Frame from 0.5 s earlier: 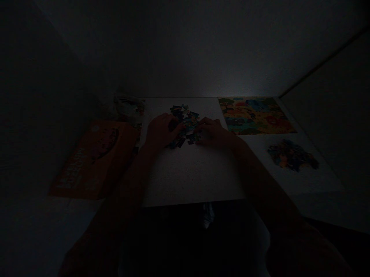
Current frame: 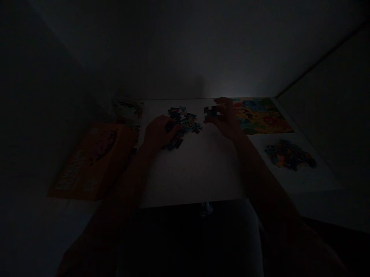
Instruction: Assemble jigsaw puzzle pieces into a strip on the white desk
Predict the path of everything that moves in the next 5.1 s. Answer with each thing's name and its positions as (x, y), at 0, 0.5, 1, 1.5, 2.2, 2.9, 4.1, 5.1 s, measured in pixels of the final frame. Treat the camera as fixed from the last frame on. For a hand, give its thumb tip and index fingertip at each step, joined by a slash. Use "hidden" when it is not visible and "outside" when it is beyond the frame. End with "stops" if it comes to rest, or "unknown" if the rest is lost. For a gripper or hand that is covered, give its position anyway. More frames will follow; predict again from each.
dark green edge puzzle piece: (211, 112) (206, 141) (205, 142) (205, 142) (205, 142) (205, 142) (205, 141) (212, 146)
green and yellow corner puzzle piece: hidden hidden hidden hidden (198, 114) (206, 151) (207, 152) (214, 155)
left hand: (177, 126)/(172, 126) (180, 135)/(176, 124) (176, 132)/(174, 120) (176, 131)/(171, 120) (176, 128)/(173, 121) (175, 122)/(171, 120) (177, 122)/(172, 119) (173, 127)/(172, 121)
right hand: (204, 119)/(211, 103) (202, 139)/(204, 136) (193, 130)/(191, 117) (192, 128)/(191, 117) (200, 121)/(200, 109) (212, 156)/(208, 149) (209, 154)/(203, 147) (195, 134)/(199, 122)

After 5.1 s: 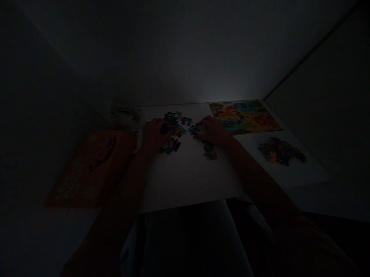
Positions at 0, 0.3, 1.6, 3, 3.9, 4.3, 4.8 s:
light blue puzzle piece: (194, 130) (197, 125) (200, 124) hidden (200, 125) stops
orange and teal puzzle piece: hidden hidden (184, 140) (183, 159) (183, 159) (183, 159) (179, 157)
blue and red edge puzzle piece: (186, 122) (186, 122) (186, 122) (186, 127) (187, 142) (195, 147) (191, 150)
left hand: (170, 131)/(169, 126) (164, 128)/(166, 125) (177, 140)/(185, 139) (178, 161)/(173, 147) (168, 136)/(169, 134) (184, 152)/(177, 145) (180, 162)/(173, 149)
right hand: (192, 136)/(195, 126) (195, 130)/(195, 121) (199, 128)/(197, 121) (191, 135)/(184, 128) (190, 145)/(181, 139) (193, 143)/(192, 138) (190, 150)/(188, 140)

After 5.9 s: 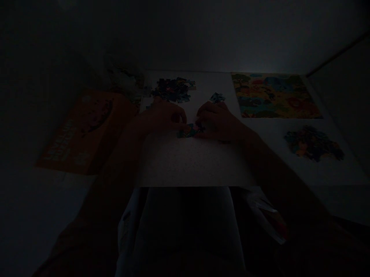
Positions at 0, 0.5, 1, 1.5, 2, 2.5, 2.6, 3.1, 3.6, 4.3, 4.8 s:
orange and teal puzzle piece: (183, 132) (183, 134) (168, 142) (168, 142) (168, 142) (168, 142) (168, 142) (168, 142) (167, 138) stops
blue and red edge puzzle piece: (194, 131) (196, 133) (183, 143) (183, 143) (183, 143) (183, 143) (183, 143) (183, 143) (181, 138) stops
puzzle piece with white flower: hidden hidden hidden (168, 107) (193, 125) (197, 128) (198, 130) (196, 131) (194, 133) (195, 136) (193, 137)
left hand: (187, 129)/(182, 125) (188, 131)/(182, 123) (178, 128)/(171, 119) (170, 117)/(161, 107) (192, 114)/(198, 116) (195, 132)/(195, 121) (193, 131)/(198, 124) (180, 140)/(177, 124) (179, 136)/(175, 124) (189, 131)/(180, 124) (176, 106)/(171, 102)
right hand: (194, 135)/(196, 124) (197, 127)/(197, 118) (212, 109)/(217, 112) (211, 108)/(217, 111) (209, 109)/(213, 111) (210, 111)/(211, 112) (208, 113)/(210, 112) (197, 141)/(197, 125) (196, 140)/(197, 128) (195, 143)/(197, 132) (200, 126)/(200, 121)

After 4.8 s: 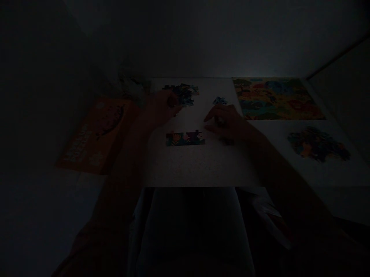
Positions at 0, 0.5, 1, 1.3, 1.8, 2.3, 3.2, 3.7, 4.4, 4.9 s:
pink puzzle piece: hidden hidden (186, 110) (203, 117) (221, 102) (212, 115) (209, 115) (209, 115) (209, 115) hidden
right hand: (204, 128)/(204, 123) (212, 120)/(214, 119) (214, 113)/(215, 113) (206, 116)/(206, 116) (222, 97)/(223, 103) (213, 112)/(213, 112) (220, 130)/(217, 121) (228, 138)/(228, 124) (225, 139)/(225, 128) (187, 117)/(184, 104)

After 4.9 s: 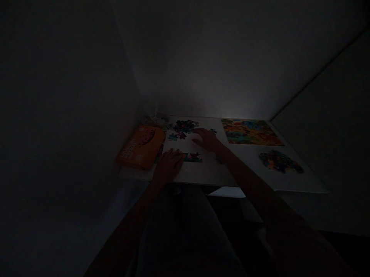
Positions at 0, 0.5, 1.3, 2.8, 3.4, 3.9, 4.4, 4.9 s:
pale green puzzle piece: (196, 125) (196, 125) hidden (205, 122) stops
left hand: (180, 161)/(183, 155) (181, 164)/(183, 161) (183, 145)/(182, 136) (184, 136)/(183, 131) (185, 145)/(181, 136) (192, 129)/(187, 124) (190, 129)/(183, 123) (190, 133)/(180, 125)

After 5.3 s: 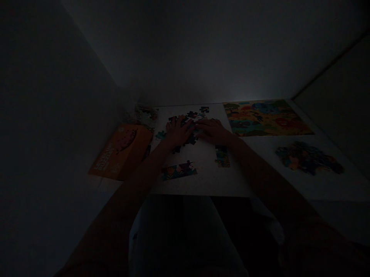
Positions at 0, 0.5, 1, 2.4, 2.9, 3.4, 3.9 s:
left hand: (192, 129)/(189, 119) (183, 130)/(177, 117) (171, 165)/(166, 150) (170, 163)/(163, 148) (174, 163)/(165, 147) (175, 163)/(170, 158) (177, 164)/(173, 159)
right hand: (197, 135)/(192, 127) (195, 130)/(193, 125) (195, 131)/(191, 124) (199, 127)/(193, 117) (196, 154)/(191, 143) (223, 159)/(220, 147) (226, 164)/(225, 150)

